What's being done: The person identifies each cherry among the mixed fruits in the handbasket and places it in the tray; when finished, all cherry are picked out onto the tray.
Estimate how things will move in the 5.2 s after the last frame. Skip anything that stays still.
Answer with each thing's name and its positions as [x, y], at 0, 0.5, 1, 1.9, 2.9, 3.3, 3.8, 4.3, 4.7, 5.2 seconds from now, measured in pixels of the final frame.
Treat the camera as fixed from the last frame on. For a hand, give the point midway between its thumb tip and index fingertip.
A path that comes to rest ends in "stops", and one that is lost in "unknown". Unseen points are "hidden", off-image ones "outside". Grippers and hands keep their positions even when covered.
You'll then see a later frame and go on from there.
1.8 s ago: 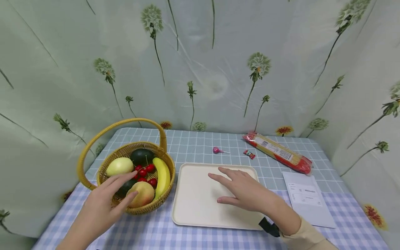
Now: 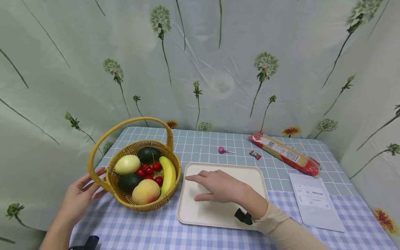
left hand: [103, 174] [106, 167] stops
right hand: [188, 190] [183, 185] [168, 174] [147, 173] [140, 175] [144, 175] [140, 172] [140, 174] [143, 177] [149, 178]

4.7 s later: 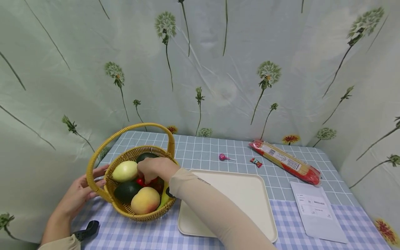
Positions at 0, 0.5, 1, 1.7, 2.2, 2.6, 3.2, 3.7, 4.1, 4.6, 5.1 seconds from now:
red cherry with stem: hidden hidden hidden hidden hidden hidden [150, 175] [174, 166] [193, 167] [196, 176] [195, 180]
right hand: [143, 184] [149, 186] [144, 187] [145, 188] [143, 190] [143, 189] [145, 178] [168, 169] [188, 171] [193, 180] [193, 184]

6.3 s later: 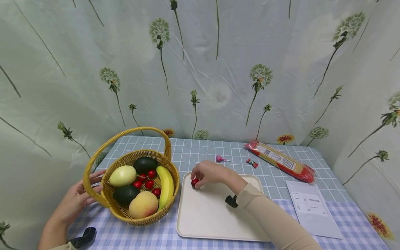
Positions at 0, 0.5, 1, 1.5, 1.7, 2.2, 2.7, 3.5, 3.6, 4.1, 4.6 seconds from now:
right hand: [192, 185] [191, 186] [190, 172] [167, 172] [156, 174] [142, 180] [145, 183] [144, 188] stops

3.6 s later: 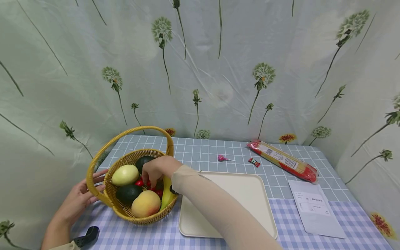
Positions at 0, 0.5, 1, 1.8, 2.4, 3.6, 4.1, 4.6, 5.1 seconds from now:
red cherry with stem: hidden hidden hidden [152, 174] [172, 169] [204, 174] [209, 177] [207, 180] [209, 182]
right hand: [146, 188] [147, 191] [147, 189] [148, 179] [167, 174] [201, 178] [205, 181] [205, 184] [206, 186]

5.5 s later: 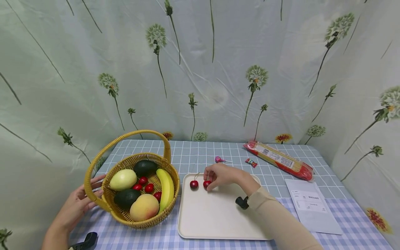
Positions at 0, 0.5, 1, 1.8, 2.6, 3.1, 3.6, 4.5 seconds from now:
right hand: [206, 188] [203, 187] [189, 177] [145, 178] [134, 183] [136, 186] [138, 188] [143, 188]

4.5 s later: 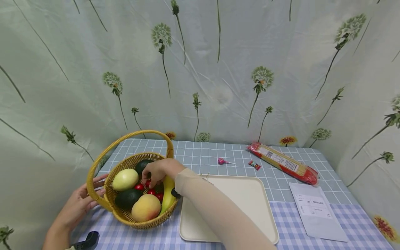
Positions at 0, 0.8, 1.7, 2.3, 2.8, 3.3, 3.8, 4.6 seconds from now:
red cherry with stem: [148, 183] [156, 175] [187, 169] [209, 173] [215, 179] [216, 182] [218, 185] [220, 186]
right hand: [145, 188] [152, 179] [183, 174] [205, 177] [211, 184] [213, 187] [215, 189] [217, 189]

